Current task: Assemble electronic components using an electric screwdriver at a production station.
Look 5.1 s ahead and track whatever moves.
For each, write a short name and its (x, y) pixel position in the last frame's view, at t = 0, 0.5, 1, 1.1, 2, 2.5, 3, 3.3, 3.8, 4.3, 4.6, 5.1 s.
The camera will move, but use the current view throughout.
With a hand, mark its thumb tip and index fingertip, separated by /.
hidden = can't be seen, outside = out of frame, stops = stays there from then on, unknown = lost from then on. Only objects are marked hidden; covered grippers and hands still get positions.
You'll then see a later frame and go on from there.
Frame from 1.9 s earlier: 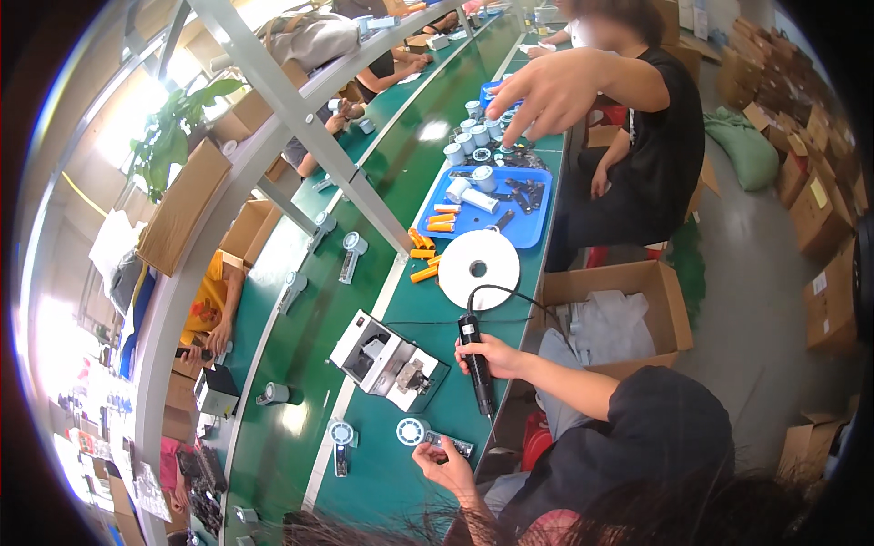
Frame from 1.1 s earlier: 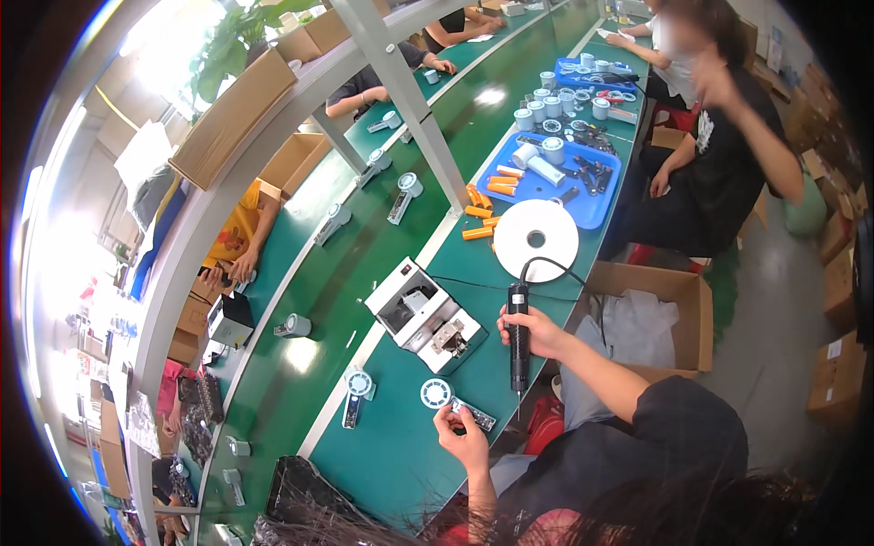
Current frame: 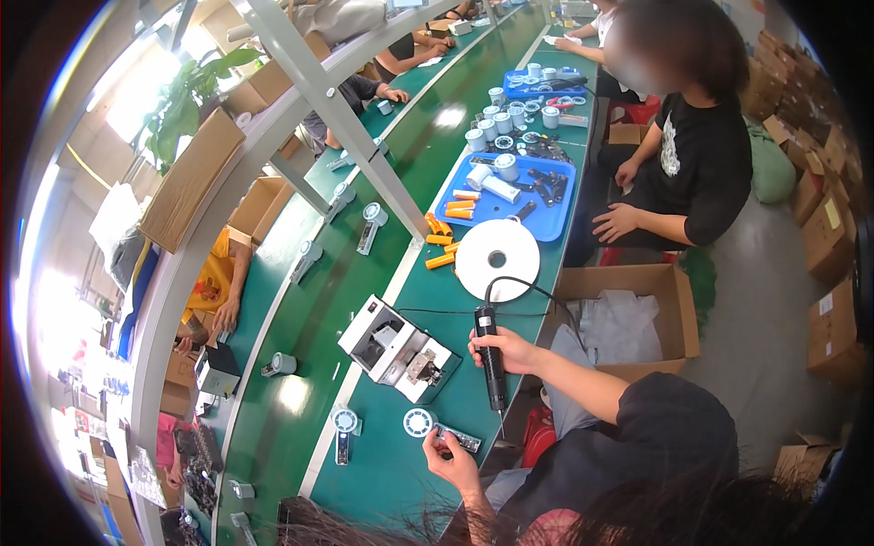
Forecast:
light blue handheld fan with open handle: (437, 430) (439, 430) (435, 429) (431, 430) (435, 428) (443, 426) (438, 418) (316, 380) (297, 367) (283, 369) stops
left hand: (447, 434)/(438, 431) (446, 435)/(438, 431) (446, 435)/(434, 436) (447, 433)/(435, 435) (447, 433)/(437, 434) (450, 432)/(434, 435) (425, 451)/(404, 448) (320, 409)/(306, 400) (299, 387)/(293, 381) (408, 466)/(409, 468) (449, 448)/(449, 454) (476, 439)/(475, 445)
right hand: (475, 338)/(473, 339) (475, 340)/(472, 339) (475, 339)/(472, 338) (477, 338)/(474, 336) (476, 338)/(473, 337) (475, 340)/(472, 339) (471, 346)/(469, 343) (479, 340)/(476, 336) (479, 341)/(476, 339) (482, 331)/(478, 331) (491, 323)/(490, 328) (488, 329)/(486, 332)

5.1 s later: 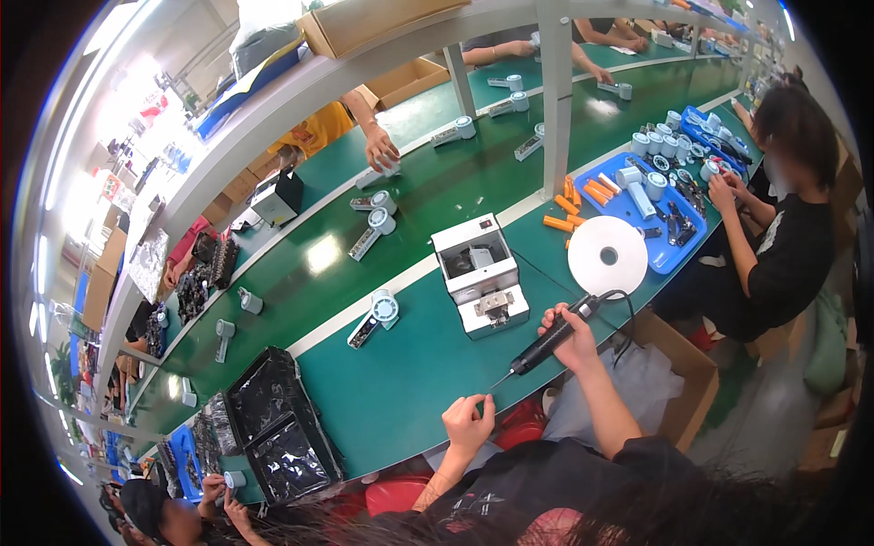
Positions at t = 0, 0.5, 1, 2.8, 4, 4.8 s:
right hand: (564, 309)/(561, 311) (572, 305)/(561, 314) (586, 299)/(566, 306) (575, 300)/(563, 300) stops

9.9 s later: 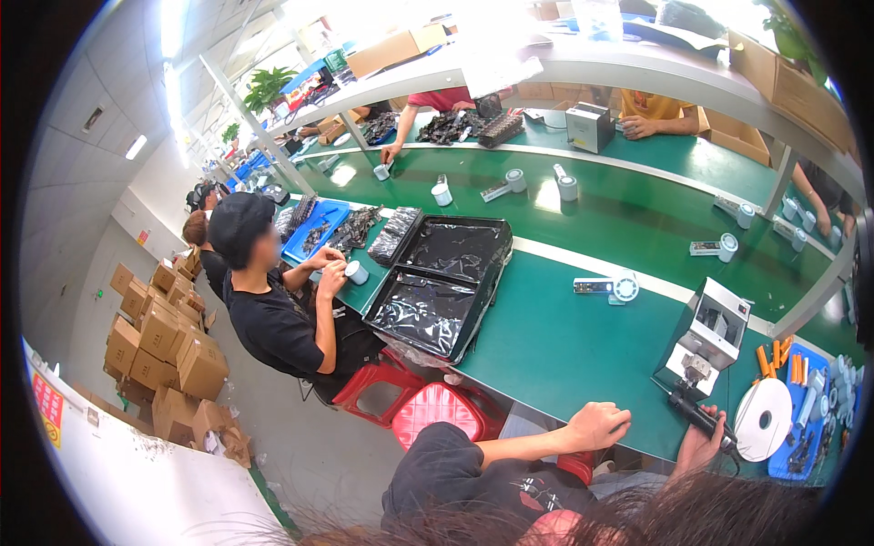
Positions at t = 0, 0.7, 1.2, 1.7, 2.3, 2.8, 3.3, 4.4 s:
left hand: (626, 424)/(621, 420) (626, 424)/(621, 420) (625, 425)/(621, 420) (628, 422)/(624, 418) (634, 416)/(630, 411) (638, 416)/(635, 411) (640, 416)/(637, 410) (621, 410)/(613, 413)
right hand: (722, 421)/(721, 411) (722, 420)/(720, 411) (722, 421)/(719, 411) (724, 417)/(720, 409) (732, 407)/(729, 394) (738, 401)/(736, 390) (738, 398)/(733, 398) (717, 419)/(715, 405)

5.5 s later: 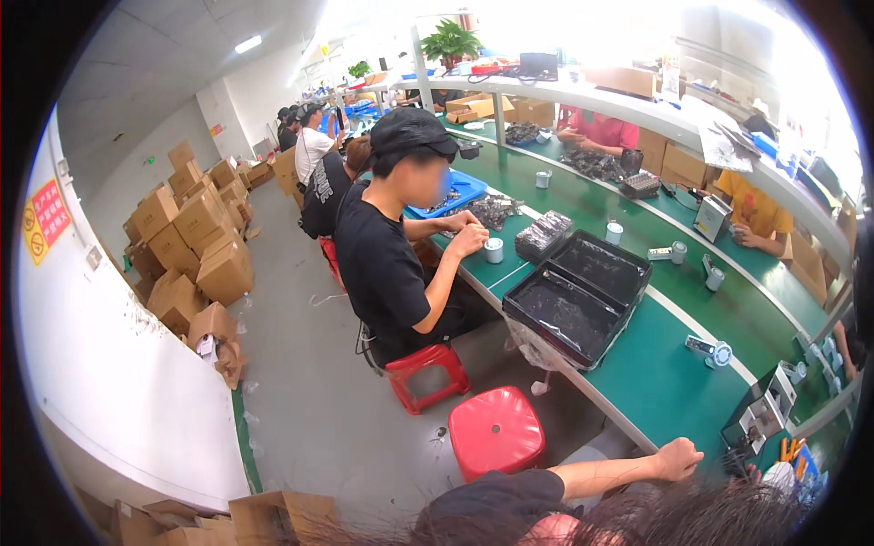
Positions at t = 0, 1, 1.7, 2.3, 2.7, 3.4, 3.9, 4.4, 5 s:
black corded electric screwdriver: (739, 468) (726, 483) stops
left hand: (691, 466)/(689, 460) (689, 447)/(684, 447) (687, 458)/(690, 452) (688, 461)/(689, 457) (687, 462)/(688, 459) (718, 403)/(732, 396) (800, 405)/(798, 410) (801, 431)/(797, 435) (801, 440)/(801, 448)
right hand: (754, 479)/(757, 468) (740, 491)/(742, 480) (741, 494)/(744, 482) (739, 495)/(741, 484) (739, 495)/(741, 485) (742, 487)/(743, 477) stops

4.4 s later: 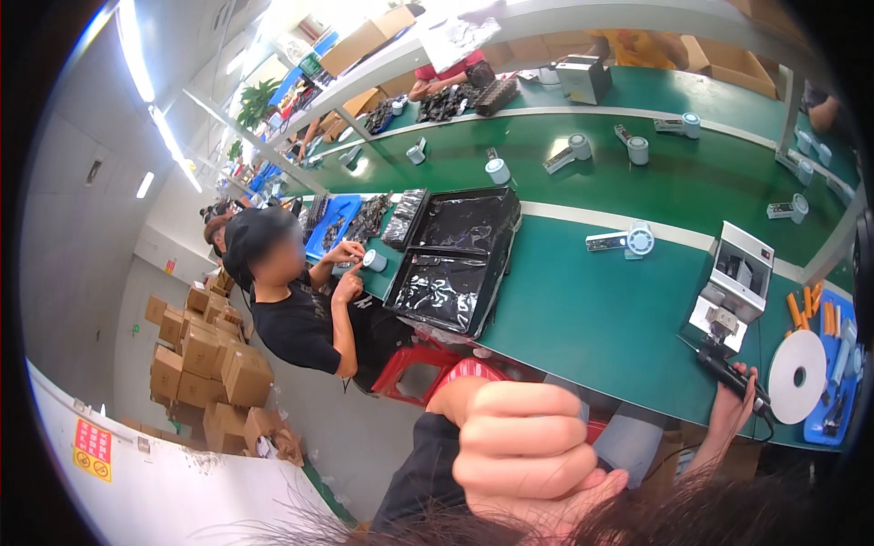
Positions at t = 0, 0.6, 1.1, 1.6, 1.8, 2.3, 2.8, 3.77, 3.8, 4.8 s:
light blue handheld fan with open handle: (569, 153) (569, 153) (569, 153) (569, 153) (569, 153) (569, 153) (569, 153) (569, 153) (569, 153) (613, 153)
left hand: (632, 474)/(632, 474) (635, 488)/(632, 505) (540, 529)/outside outside outside (602, 371)/(608, 378) (631, 348)/(634, 344) (630, 347)/(635, 340) (634, 347)/(638, 340) (602, 179)/(589, 156)

